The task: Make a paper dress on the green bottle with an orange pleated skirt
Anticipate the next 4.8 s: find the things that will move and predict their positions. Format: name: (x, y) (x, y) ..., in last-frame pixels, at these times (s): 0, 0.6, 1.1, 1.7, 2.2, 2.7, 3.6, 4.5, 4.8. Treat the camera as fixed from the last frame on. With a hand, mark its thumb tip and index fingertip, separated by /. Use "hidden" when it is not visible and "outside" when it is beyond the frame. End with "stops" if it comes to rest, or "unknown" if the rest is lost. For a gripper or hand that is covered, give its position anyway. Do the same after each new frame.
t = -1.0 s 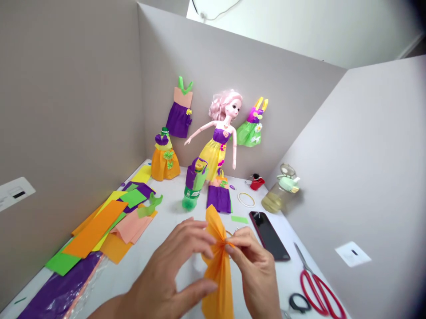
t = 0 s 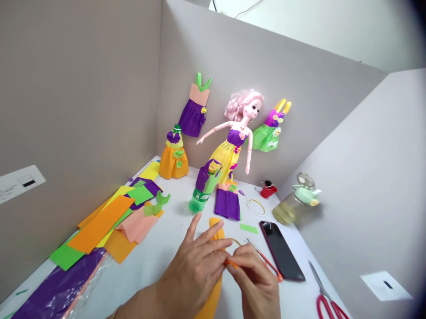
orange pleated paper: (216, 266) (210, 280) (218, 275) (217, 280) (222, 270) (225, 255) (209, 243) (192, 244) (191, 245)
left hand: (222, 258)/(235, 259) (223, 257)/(228, 266) (217, 265)/(226, 276) (221, 264)/(221, 284) (202, 285)/(203, 298) unknown
right hand: (228, 263)/(228, 263) (228, 262)/(227, 264) (235, 258)/(232, 264) (235, 258)/(233, 263) (254, 251)/(252, 254) (255, 250)/(253, 248) (226, 274)/(222, 268) (223, 273)/(222, 283) (224, 278)/(218, 275)

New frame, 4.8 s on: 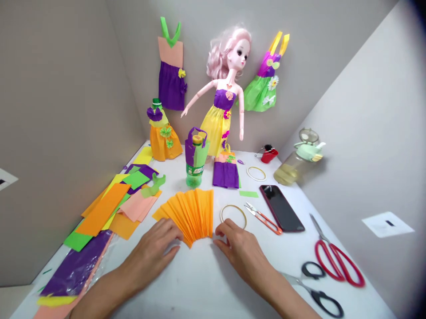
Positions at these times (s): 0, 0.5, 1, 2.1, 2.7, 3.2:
orange pleated paper: (189, 216) (189, 217) (186, 219) (183, 211) stops
left hand: (174, 243)/(181, 243) (169, 236)/(174, 249) (161, 237)/(167, 248) (203, 229)/(208, 234) (204, 235)/(211, 235) (205, 237)/(211, 236)
right hand: (223, 239)/(217, 237) (229, 230)/(217, 233) (228, 230)/(214, 233) (222, 227)/(220, 232) (221, 231)/(218, 234) (218, 229)/(218, 234)

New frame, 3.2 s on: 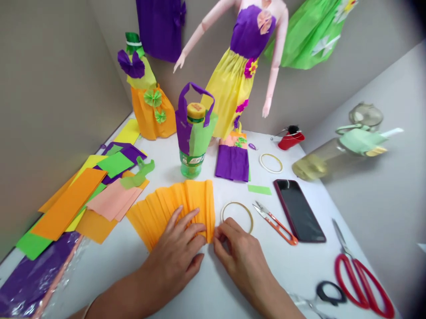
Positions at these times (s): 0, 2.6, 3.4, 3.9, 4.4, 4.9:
orange pleated paper: (172, 211) (181, 232) (181, 227) (186, 227) (190, 222) (190, 225)
thin roll of white double-sided tape: (237, 219) hidden (259, 245) stops
left hand: (199, 249)/(207, 248) (144, 232)/(145, 236) (120, 228)/(138, 229) (131, 235)/(141, 237) (139, 226)/(152, 228) (138, 246)/(150, 250)

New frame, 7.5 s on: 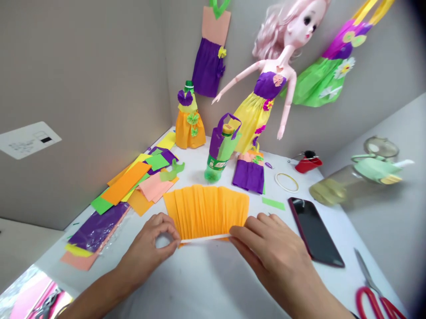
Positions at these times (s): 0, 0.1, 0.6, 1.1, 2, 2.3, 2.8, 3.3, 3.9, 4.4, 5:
thin roll of white double-sided tape: (246, 228) (244, 227) (235, 222) (228, 223) (225, 223) hidden hidden hidden hidden hidden hidden
left hand: (177, 238)/(176, 242) (176, 238)/(176, 243) (180, 238)/(180, 243) (175, 240)/(174, 246) (178, 238)/(167, 241) (176, 239)/(171, 242) (173, 277)/(191, 256) (181, 296)/(189, 254) (183, 297)/(188, 248) (182, 281)/(192, 246) (185, 282)/(195, 244)
right hand: (238, 232)/(238, 244) (235, 230)/(236, 246) (235, 228)/(235, 244) (231, 230)/(230, 245) (230, 227)/(229, 244) (230, 229)/(231, 246) (225, 230)/(227, 244) (226, 230)/(228, 243) (227, 231)/(228, 245) (226, 231)/(228, 245) (231, 233)/(232, 249)

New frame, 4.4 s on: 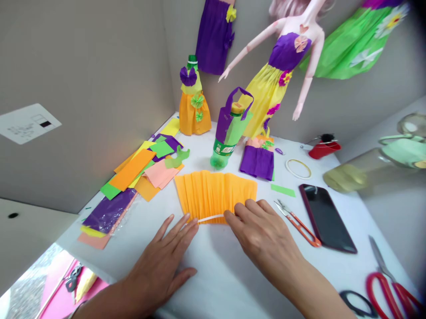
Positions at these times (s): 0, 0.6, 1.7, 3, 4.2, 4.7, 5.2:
orange pleated paper: (214, 196) (216, 196) (217, 196) (224, 198) (224, 198) (226, 197) (227, 197)
left hand: (191, 261)/(199, 230) (194, 262)/(202, 228) (200, 242)/(208, 221) (208, 240)/(215, 225) (213, 244)/(217, 225) (218, 246)/(222, 224) (225, 253)/(228, 227)
right hand: (234, 217)/(236, 230) (239, 219)/(240, 233) (238, 222)/(240, 236) (257, 226)/(253, 233) (265, 223)/(258, 232) (264, 224)/(262, 238) (265, 226)/(264, 240)

